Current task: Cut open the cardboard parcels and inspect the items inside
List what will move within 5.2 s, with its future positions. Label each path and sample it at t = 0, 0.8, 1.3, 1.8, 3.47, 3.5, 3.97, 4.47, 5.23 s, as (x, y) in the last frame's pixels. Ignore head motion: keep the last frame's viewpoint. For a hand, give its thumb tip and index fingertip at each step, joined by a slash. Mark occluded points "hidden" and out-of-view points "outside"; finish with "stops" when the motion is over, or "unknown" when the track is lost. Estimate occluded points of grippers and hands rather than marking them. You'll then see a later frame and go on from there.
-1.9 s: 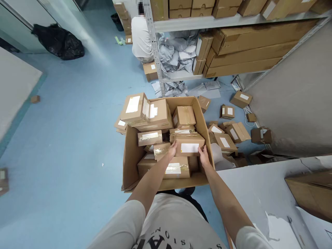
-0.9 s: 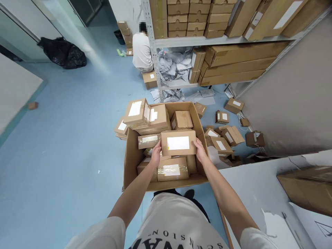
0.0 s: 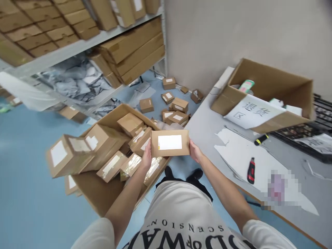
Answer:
small cardboard parcel with white label: (170, 142) (240, 153) (239, 152) (235, 152) (237, 149) (236, 149) (235, 149) (240, 147) (234, 149)
left hand: (146, 144)/(151, 138) (222, 138)/(224, 140) (225, 137)/(227, 139) (218, 152)/(216, 144) (224, 141)/(220, 138) (222, 140)/(219, 138) (218, 148)/(219, 145) (227, 140)/(223, 139) (224, 144)/(220, 141)
right hand: (191, 139)/(184, 135) (270, 165)/(251, 157) (264, 164)/(249, 156) (241, 172)/(245, 165) (255, 160)/(248, 159) (256, 161)/(249, 159) (243, 167)/(245, 161) (255, 160)/(251, 159) (249, 157)/(245, 159)

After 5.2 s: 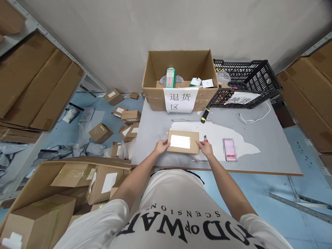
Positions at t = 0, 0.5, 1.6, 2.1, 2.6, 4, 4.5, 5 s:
red and black utility knife: (205, 139) (205, 139) (205, 139) (205, 139) (205, 139) (176, 139) stops
left hand: (172, 143)/(170, 140) (169, 154)/(169, 148) (169, 138)/(169, 139) (170, 139)/(170, 140) (169, 140)/(167, 137) (178, 157)/(181, 145) stops

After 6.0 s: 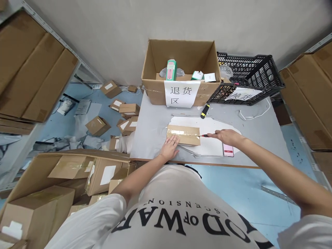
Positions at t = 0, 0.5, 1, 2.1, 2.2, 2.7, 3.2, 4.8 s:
red and black utility knife: (210, 136) (216, 138) (211, 143) (211, 142) (211, 142) (210, 143) (211, 145) (217, 139)
left hand: (178, 151)/(179, 139) (179, 148)/(180, 139) (177, 146)/(171, 125) stops
right hand: (221, 136)/(207, 135) (221, 145)/(217, 136) (213, 148)/(211, 140) (212, 148)/(212, 140) (212, 148)/(212, 140) (212, 148)/(211, 140) (213, 151)/(211, 143) (217, 146)/(220, 139)

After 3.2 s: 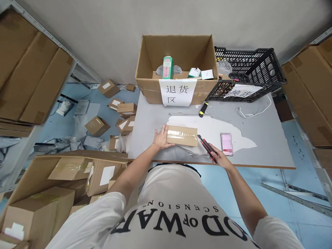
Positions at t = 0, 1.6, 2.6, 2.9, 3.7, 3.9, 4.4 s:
red and black utility knife: (207, 147) (214, 139) (204, 138) (203, 137) (202, 146) stops
left hand: (175, 145)/(168, 125) (175, 145)/(168, 125) (172, 147)/(167, 126) (168, 139)/(163, 127) (159, 146)/(173, 147) (161, 148)/(175, 151) (157, 134)/(164, 139)
right hand: (210, 152)/(209, 143) (215, 146)/(218, 139) (201, 146)/(204, 139) (202, 138)/(202, 134) (192, 115)/(189, 121) (180, 115)/(180, 121) (195, 122)/(192, 122)

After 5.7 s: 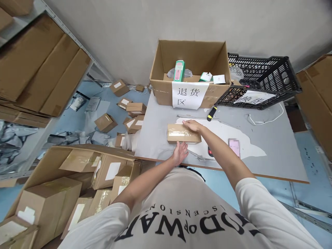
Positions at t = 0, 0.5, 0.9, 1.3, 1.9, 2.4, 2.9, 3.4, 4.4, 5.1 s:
red and black utility knife: (210, 150) (210, 150) (213, 141) (211, 141) (211, 143) (212, 141) (212, 140) (214, 143) (217, 145) (213, 145)
left hand: (176, 141)/(185, 141) (177, 145)/(177, 142) (177, 142)/(165, 124) (177, 144)/(168, 123) (177, 146)/(171, 123) (177, 145)/(171, 124) (177, 145)/(172, 124) (176, 144)/(173, 124) (177, 145)/(173, 125) (176, 150)/(179, 137)
right hand: (182, 122)/(184, 127) (208, 127)/(206, 125) (206, 147)/(215, 142) (210, 143)/(210, 138) (209, 145)/(209, 138) (211, 143)/(210, 136) (210, 143)/(209, 136) (213, 147)/(210, 140) (219, 152)/(218, 144) (207, 148)/(212, 144)

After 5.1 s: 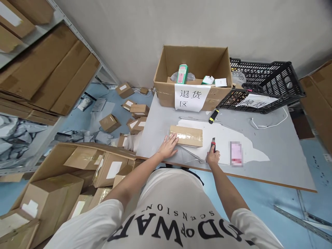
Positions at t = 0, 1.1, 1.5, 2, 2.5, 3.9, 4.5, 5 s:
red and black utility knife: (213, 146) (203, 150) stops
left hand: (177, 151)/(180, 138) (177, 153)/(180, 140) (176, 154)/(180, 140) (175, 151)/(178, 137) (167, 144)/(173, 129) (181, 143)/(185, 139) (177, 145)/(174, 130) (176, 150)/(170, 131)
right hand: (208, 151)/(214, 146) (191, 134)/(189, 131) (194, 123)/(194, 124) (194, 122)/(196, 119) (192, 145)/(190, 142) (193, 145)/(192, 141) (198, 149)/(203, 136) (199, 154)/(209, 136)

